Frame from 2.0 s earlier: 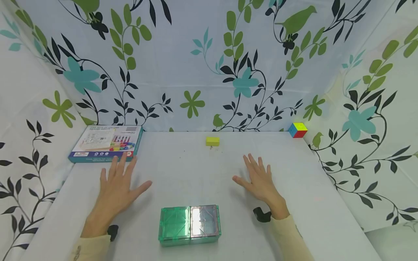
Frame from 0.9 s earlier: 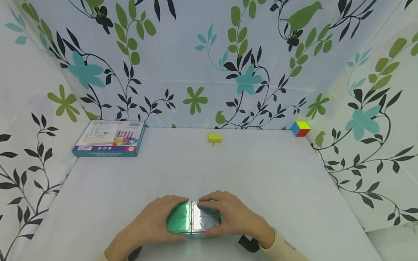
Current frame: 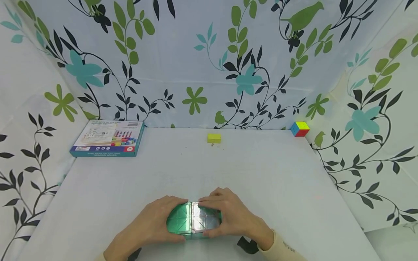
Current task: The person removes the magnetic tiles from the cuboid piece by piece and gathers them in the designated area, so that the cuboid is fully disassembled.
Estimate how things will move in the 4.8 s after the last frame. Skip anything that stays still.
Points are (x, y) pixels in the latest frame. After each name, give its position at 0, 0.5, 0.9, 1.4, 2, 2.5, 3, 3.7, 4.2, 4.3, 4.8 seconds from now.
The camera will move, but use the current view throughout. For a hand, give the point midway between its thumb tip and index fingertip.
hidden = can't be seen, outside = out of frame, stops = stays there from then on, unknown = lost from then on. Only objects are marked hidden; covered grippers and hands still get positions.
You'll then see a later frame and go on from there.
pink square magnetic tile: (206, 217) (211, 208) (233, 173) (240, 152) (237, 142) stops
right hand: (197, 219) (203, 209) (226, 174) (233, 152) (231, 142) (230, 144) (231, 144) (215, 194) (212, 217) (212, 218) (218, 215)

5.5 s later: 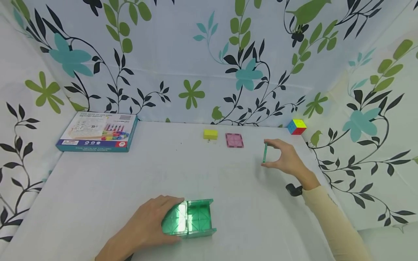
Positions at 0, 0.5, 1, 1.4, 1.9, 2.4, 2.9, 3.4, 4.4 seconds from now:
green square magnetic tile: (265, 153) (263, 143) stops
green square magnetic tile: (202, 233) (202, 233) (202, 233) (202, 233) (202, 233) (202, 233) (202, 233) (202, 233) (227, 214)
right hand: (258, 153) (255, 142) (250, 143) (250, 143) (254, 143) (247, 149) (217, 206) (199, 233) (224, 209)

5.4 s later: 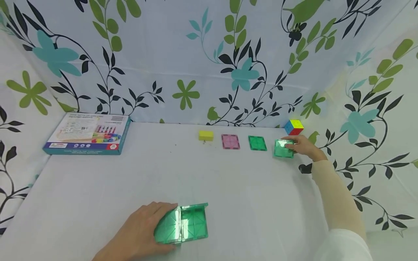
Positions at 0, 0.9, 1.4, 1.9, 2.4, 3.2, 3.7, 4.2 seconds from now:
green square magnetic tile: (194, 208) (194, 208) (194, 208) (194, 208) (194, 208) (193, 209) (204, 198) (235, 167)
right hand: (279, 143) (276, 140) (276, 142) (274, 137) (212, 180) (189, 207) (201, 193) (230, 159)

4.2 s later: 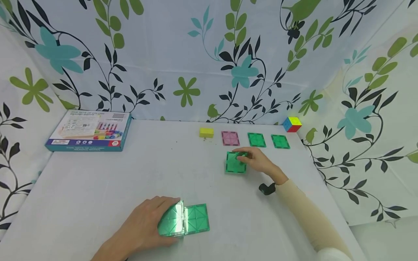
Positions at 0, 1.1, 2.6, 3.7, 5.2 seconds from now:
green square magnetic tile: (197, 218) (197, 218) (197, 218) (197, 221) (266, 163)
right hand: (231, 155) (229, 157) (200, 197) (191, 221) (260, 163)

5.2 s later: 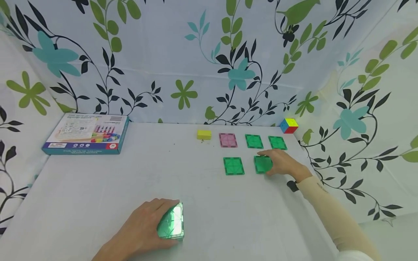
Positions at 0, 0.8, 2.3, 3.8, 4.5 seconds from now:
green square magnetic tile: (170, 222) (170, 222) (168, 225) (273, 160) (287, 167)
left hand: (175, 221) (176, 221) (166, 224) (163, 224) (163, 224)
right hand: (257, 164) (255, 165) (167, 225) (270, 160) (283, 166)

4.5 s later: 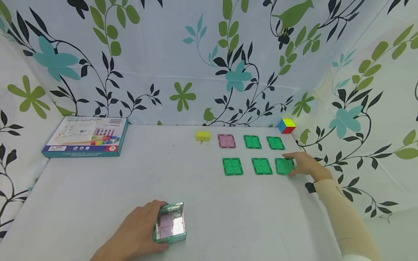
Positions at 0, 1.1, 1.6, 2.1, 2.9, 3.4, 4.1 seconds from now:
green square magnetic tile: (172, 239) (172, 239) (172, 239) (168, 240) (175, 236) (215, 200) (243, 197)
left hand: (163, 224) (164, 223) (165, 224) (167, 224) (166, 210) stops
right hand: (281, 165) (256, 156) (186, 222) (168, 240) (173, 230) (210, 193) (237, 189)

